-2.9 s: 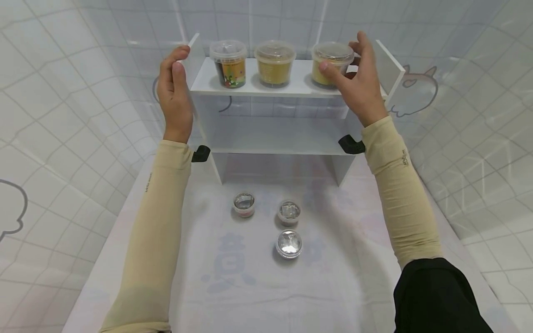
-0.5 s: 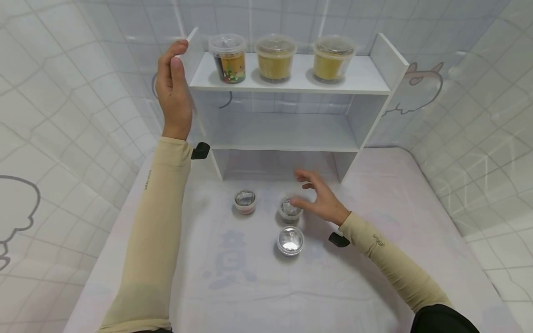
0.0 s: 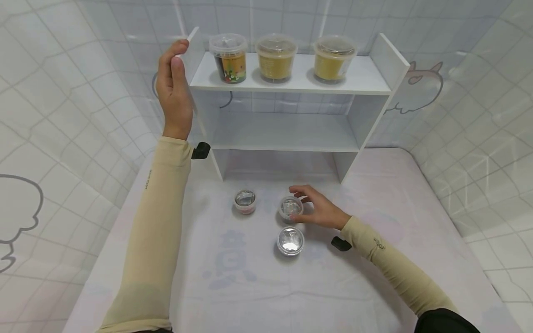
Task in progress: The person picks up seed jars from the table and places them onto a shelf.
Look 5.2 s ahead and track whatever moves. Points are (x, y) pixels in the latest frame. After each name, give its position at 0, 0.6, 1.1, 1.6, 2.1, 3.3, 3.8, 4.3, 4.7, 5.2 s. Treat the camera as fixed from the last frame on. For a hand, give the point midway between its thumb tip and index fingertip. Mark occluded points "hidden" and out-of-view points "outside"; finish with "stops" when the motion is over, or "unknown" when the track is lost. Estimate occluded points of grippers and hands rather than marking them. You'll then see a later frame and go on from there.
small jar of dark seeds: (291, 210) (291, 210) (290, 210) (290, 210) (291, 200) (281, 186) (270, 175) (264, 162) (259, 152) (250, 139)
right hand: (284, 205) (283, 210) (283, 210) (283, 208) (284, 199) (273, 186) (264, 173) (256, 160) (251, 149) (242, 134)

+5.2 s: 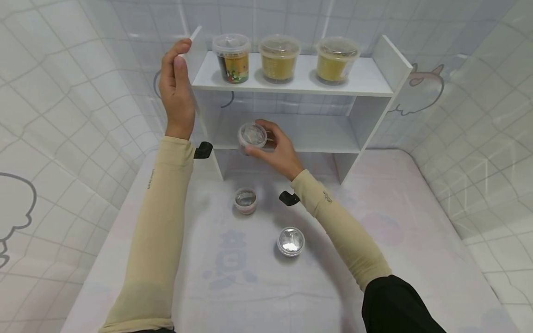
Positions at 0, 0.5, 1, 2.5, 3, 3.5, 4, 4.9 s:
small jar of dark seeds: (252, 139) (244, 130) (241, 126) stops
right hand: (244, 135) (237, 125) (233, 119) (242, 117) (247, 127) (255, 138) (259, 162) (266, 206)

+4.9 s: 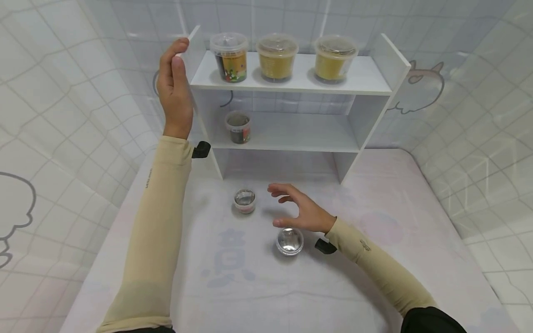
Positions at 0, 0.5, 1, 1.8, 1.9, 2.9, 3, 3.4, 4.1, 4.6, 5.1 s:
small foil-topped jar with red label: (289, 241) (289, 241) (289, 241) (289, 240) (289, 240) (287, 236) (287, 234) (289, 220) (291, 200) (298, 184) (299, 171)
right hand: (264, 205) (282, 221) (283, 238) (282, 243) (282, 243) (279, 238) (279, 236) (281, 222) (284, 201) (293, 183) (293, 170)

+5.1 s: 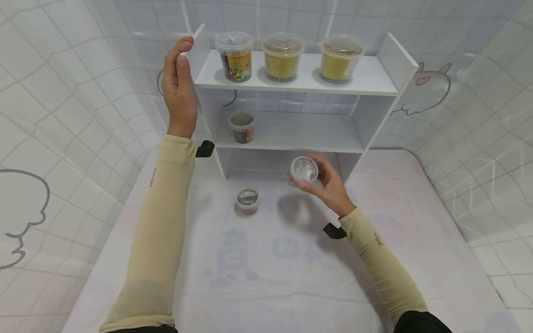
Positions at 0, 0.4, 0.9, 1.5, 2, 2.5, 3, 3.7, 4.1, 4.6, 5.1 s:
small foil-topped jar with red label: (303, 172) (301, 167) (299, 155) (298, 140) (295, 131) (290, 129) (289, 127) stops
right hand: (297, 170) (295, 164) (293, 152) (291, 137) (288, 127) (284, 124) (282, 124) (279, 119) (279, 119) (284, 117) (291, 118)

